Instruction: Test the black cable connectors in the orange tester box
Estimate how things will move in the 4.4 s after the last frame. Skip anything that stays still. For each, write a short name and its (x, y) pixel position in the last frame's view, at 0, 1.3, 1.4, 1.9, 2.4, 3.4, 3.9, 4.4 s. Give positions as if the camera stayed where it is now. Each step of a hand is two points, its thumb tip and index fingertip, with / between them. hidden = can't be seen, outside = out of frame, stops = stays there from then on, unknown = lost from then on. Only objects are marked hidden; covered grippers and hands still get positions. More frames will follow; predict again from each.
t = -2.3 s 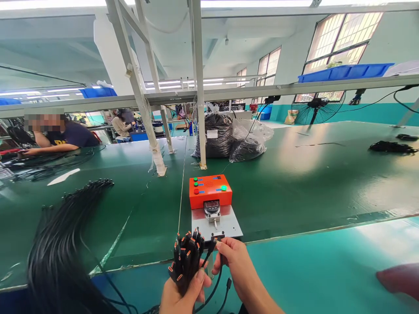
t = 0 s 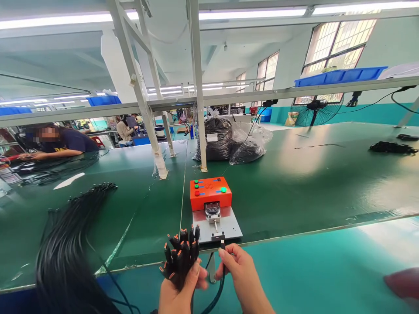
bundle of black cables: (181, 258) (199, 260) (194, 261) (184, 258) (186, 258) (180, 260) (186, 257) (199, 265)
left hand: (200, 260)/(202, 264) (211, 270)/(213, 276) (209, 266)/(210, 268) (202, 260)/(203, 266) (201, 262)/(205, 266) (199, 261)/(203, 273) (202, 264)/(206, 263) (213, 271)/(213, 267)
right hand: (219, 245)/(222, 259) (216, 264)/(211, 253) (217, 257)/(212, 261) (215, 238)/(219, 249) (214, 253)/(218, 262) (218, 244)/(214, 252) (217, 250)/(211, 259) (220, 260)/(211, 254)

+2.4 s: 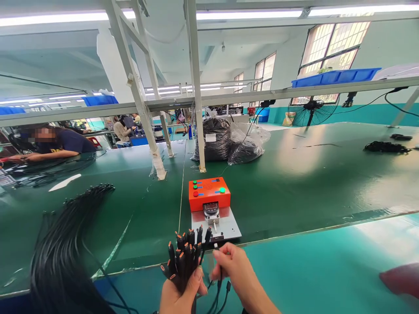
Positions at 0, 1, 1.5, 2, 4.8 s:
bundle of black cables: (185, 260) (179, 261) (185, 258) (198, 267) hidden
left hand: (200, 263)/(204, 268) (198, 262)/(203, 274) (201, 265)/(206, 264) (212, 273)/(213, 268) unknown
right hand: (213, 254)/(217, 263) (217, 245)/(213, 253) (216, 251)/(210, 260) (219, 261)/(211, 255) (217, 254)/(214, 267)

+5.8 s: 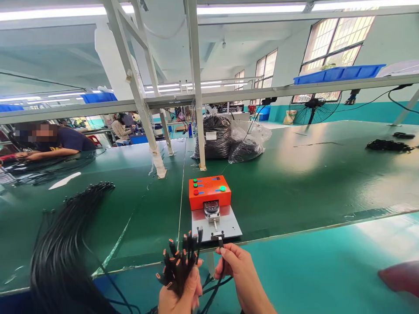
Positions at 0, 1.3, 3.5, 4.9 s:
bundle of black cables: (180, 264) (186, 266) (189, 266) (194, 267)
left hand: (198, 266)/(200, 263) (206, 268)/(208, 268) (206, 268)/(204, 259) (212, 267)/(214, 272)
right hand: (220, 246)/(218, 254) (219, 251)/(219, 264) (217, 242)/(214, 253) (222, 270)/(211, 253)

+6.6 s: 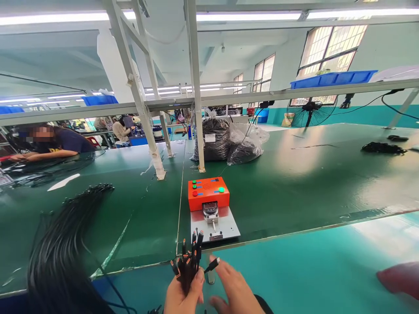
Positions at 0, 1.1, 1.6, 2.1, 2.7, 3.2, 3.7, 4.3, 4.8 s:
black cable: (211, 266) (220, 260) (218, 272) hidden hidden hidden hidden hidden hidden
black cable: hidden hidden hidden hidden hidden hidden (223, 261) (220, 263) (213, 281)
right hand: (216, 297)/(207, 273) (216, 241)/(214, 249) (214, 263)/(210, 270) (220, 248)/(214, 260) (215, 239)/(213, 251) (215, 253)/(212, 263) (223, 247)/(215, 253) (216, 235)/(212, 250) (211, 273)/(205, 280)

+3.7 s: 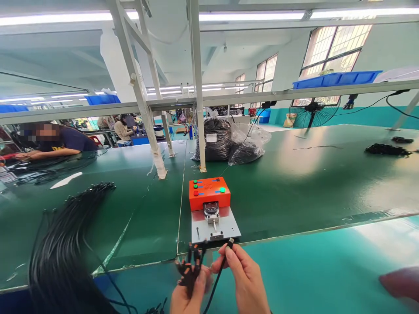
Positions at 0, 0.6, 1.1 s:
black cable: (224, 260) (221, 262) (213, 279)
right hand: (224, 246)/(216, 252) (217, 234)/(213, 249) (211, 271)/(206, 279)

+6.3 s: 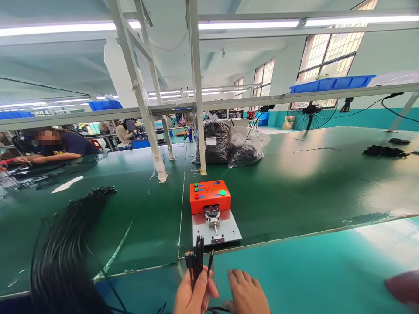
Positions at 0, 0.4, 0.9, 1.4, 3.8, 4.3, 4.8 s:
bundle of black cables: hidden (184, 263) (189, 263) (194, 264) hidden hidden (204, 265)
right hand: (231, 293)/(225, 280) (220, 252)/(217, 263) (216, 240)/(219, 253) (224, 273)/(221, 269) (216, 242)/(214, 256) (216, 254)/(214, 265) (218, 259)/(210, 263)

